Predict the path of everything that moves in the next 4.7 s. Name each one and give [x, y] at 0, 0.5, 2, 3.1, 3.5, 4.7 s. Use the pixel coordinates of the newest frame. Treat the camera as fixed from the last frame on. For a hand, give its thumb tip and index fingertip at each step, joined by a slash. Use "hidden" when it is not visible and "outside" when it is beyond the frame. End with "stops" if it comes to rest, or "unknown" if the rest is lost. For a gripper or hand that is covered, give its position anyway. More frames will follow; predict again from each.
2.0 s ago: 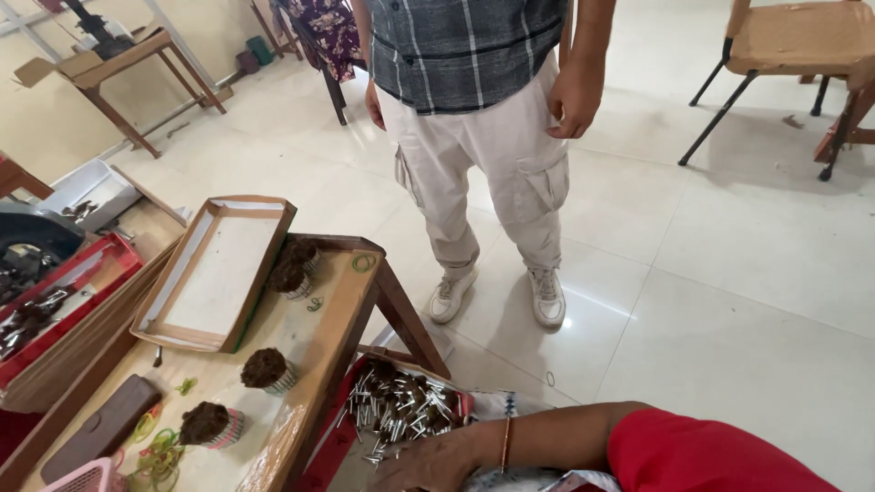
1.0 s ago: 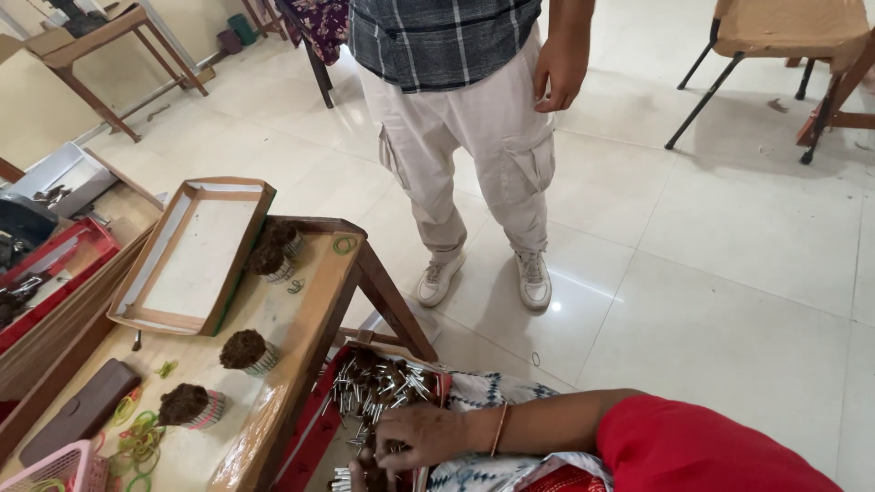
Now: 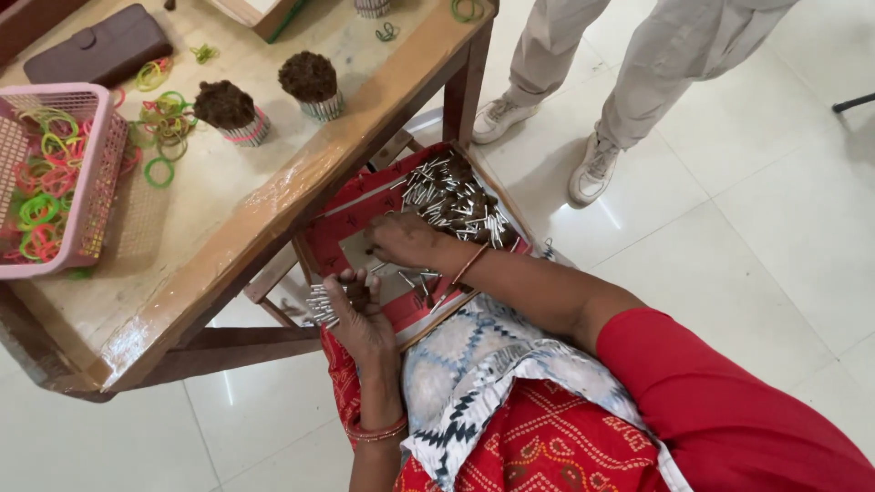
bunch of brown brush tips with silver ferrules: [336, 301] [339, 298] [376, 282] [365, 288] [358, 284] [354, 285]
left hand: [329, 285]/[339, 278] [330, 284]/[340, 277] [377, 269]/[380, 260] [364, 272]/[370, 261] [368, 268]/[370, 258] [352, 269]/[369, 250]
right hand: [379, 249]/[377, 240] [392, 253]/[391, 242] [409, 220]/[410, 210] [396, 270]/[394, 262] [396, 270]/[387, 257] [385, 295]/[376, 288]

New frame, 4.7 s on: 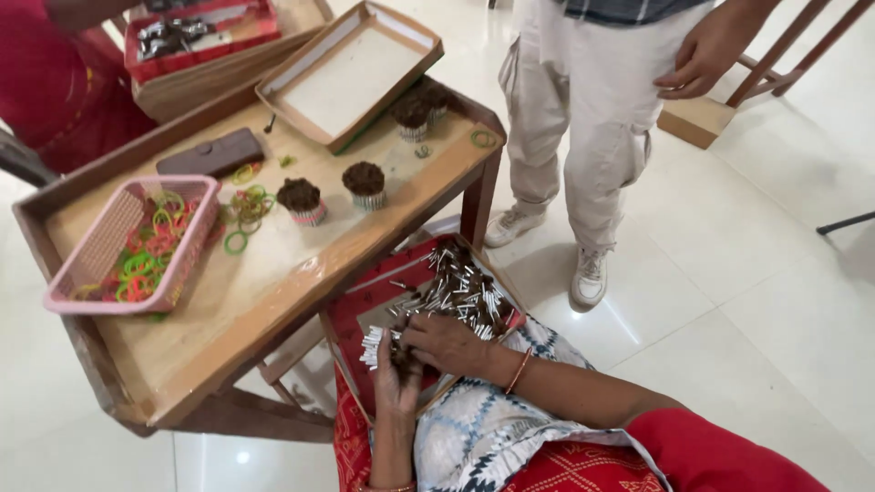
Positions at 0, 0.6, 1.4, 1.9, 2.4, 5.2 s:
bunch of brown brush tips with silver ferrules: [384, 348] [397, 343] [416, 347] [386, 349] [377, 348] [381, 322]
left hand: [385, 333]/[401, 319] [404, 326]/[415, 319] [433, 338]/[430, 332] [394, 331]/[395, 329] [378, 335]/[378, 335] [381, 303]/[397, 298]
right hand: [414, 356]/[407, 347] [422, 320]/[421, 314] [429, 286]/[416, 267] [425, 283]/[422, 280] [424, 300]/[425, 301] [425, 320]/[421, 312]

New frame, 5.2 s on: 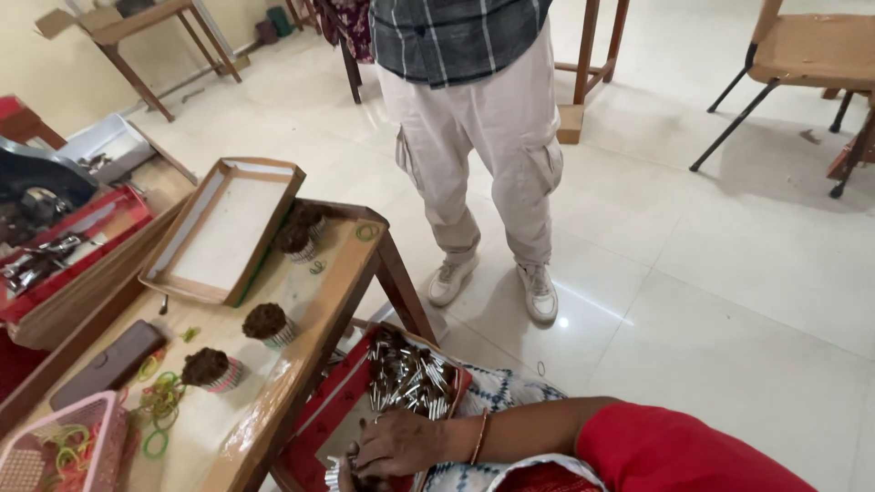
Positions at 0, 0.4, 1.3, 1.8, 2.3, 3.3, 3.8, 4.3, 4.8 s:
bunch of brown brush tips with silver ferrules: [347, 476] hidden hidden outside outside outside outside outside outside
right hand: [368, 474]/[361, 467] [374, 478]/[367, 469] outside [366, 466]/[359, 462] outside [366, 416]/[355, 410] [359, 445]/[354, 430] [398, 467]/[389, 445] [375, 471]/[379, 458]

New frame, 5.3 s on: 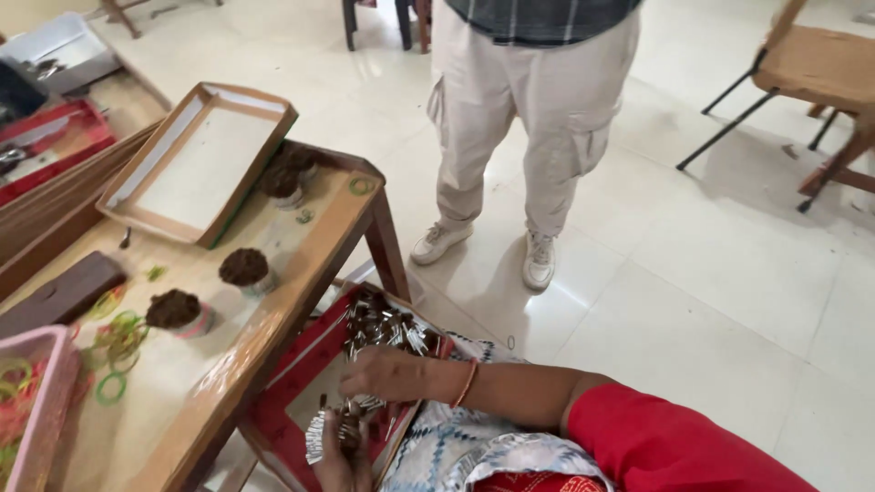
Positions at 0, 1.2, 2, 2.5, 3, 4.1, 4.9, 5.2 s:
bunch of brown brush tips with silver ferrules: [330, 435] [343, 430] [318, 443] [301, 452] [309, 461] [303, 446] [334, 433] [335, 436]
left hand: [327, 415]/[334, 411] [350, 417]/[347, 403] unknown
right hand: [358, 394]/[351, 395] [324, 384]/[343, 298] [365, 447]/[333, 435] [349, 359]/[349, 356] [345, 401]/[340, 395] [361, 403]/[358, 396] [358, 423]/[343, 427] [342, 445]/[300, 409]

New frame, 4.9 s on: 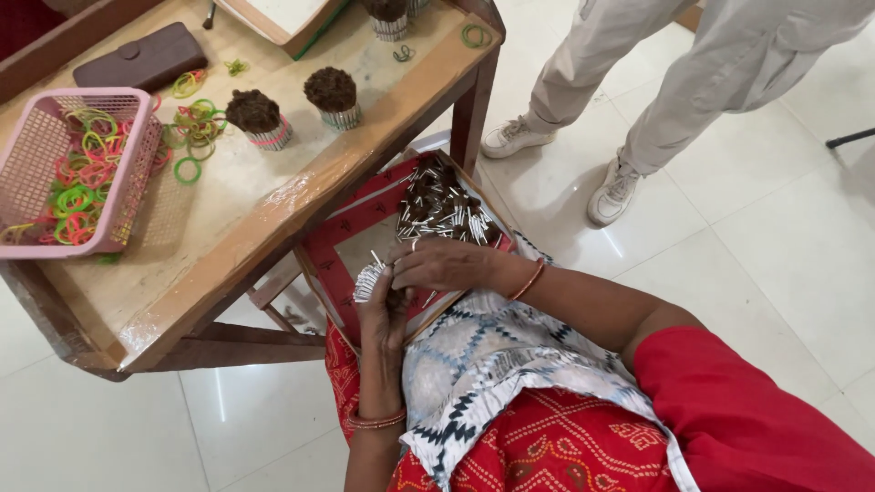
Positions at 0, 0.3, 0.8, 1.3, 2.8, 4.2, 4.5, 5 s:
bunch of brown brush tips with silver ferrules: [376, 286] [377, 288] [353, 286] [370, 285] [366, 277] [356, 275] stops
left hand: [386, 274]/[390, 267] [385, 277]/[387, 265] [358, 269]/[351, 265] [380, 268]/[373, 261] [387, 255]/[389, 247] [363, 259]/[361, 257] stops
right hand: [408, 285]/[394, 284] [392, 300]/[361, 252] [414, 267]/[414, 263] [403, 261]/[406, 256] [392, 303]/[364, 251] [412, 245]/[414, 236] [417, 244]/[415, 241] [423, 263]/[423, 260]

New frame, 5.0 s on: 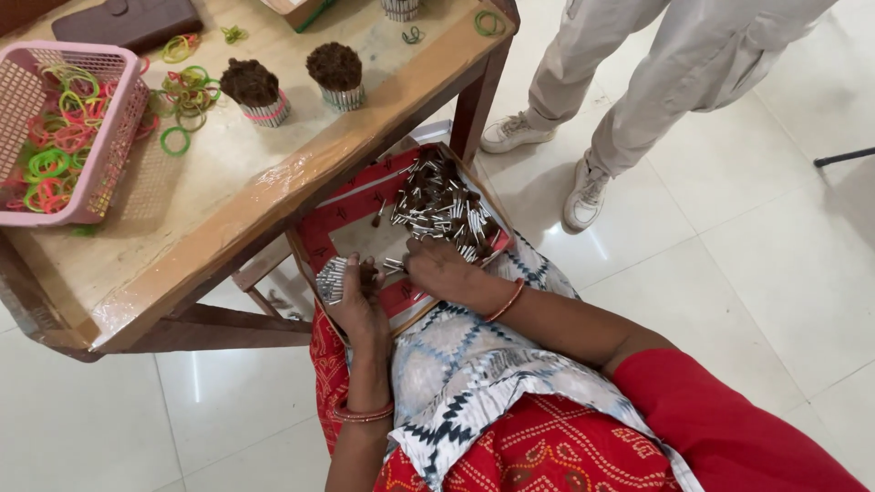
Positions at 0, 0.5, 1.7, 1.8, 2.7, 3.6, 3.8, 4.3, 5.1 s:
bunch of brown brush tips with silver ferrules: [343, 280] [366, 274] [352, 277] [357, 277] [353, 275] [363, 279] [377, 273] [370, 278] [363, 277]
left hand: [352, 262]/[352, 261] [377, 264]/[373, 258] [356, 263]/[358, 259] [362, 262]/[362, 259] [367, 262]/[367, 255] [376, 262]/[378, 261] [385, 265]/[384, 264] [382, 263]/[378, 262] [378, 261]/[371, 258]
right hand: [416, 272]/[416, 269] [392, 279]/[391, 259] [386, 258]/[380, 245] [390, 275]/[380, 263] [420, 239]/[416, 230] [429, 284]/[430, 274] [412, 267]/[416, 259] [405, 210]/[405, 208] [399, 281]/[400, 268]

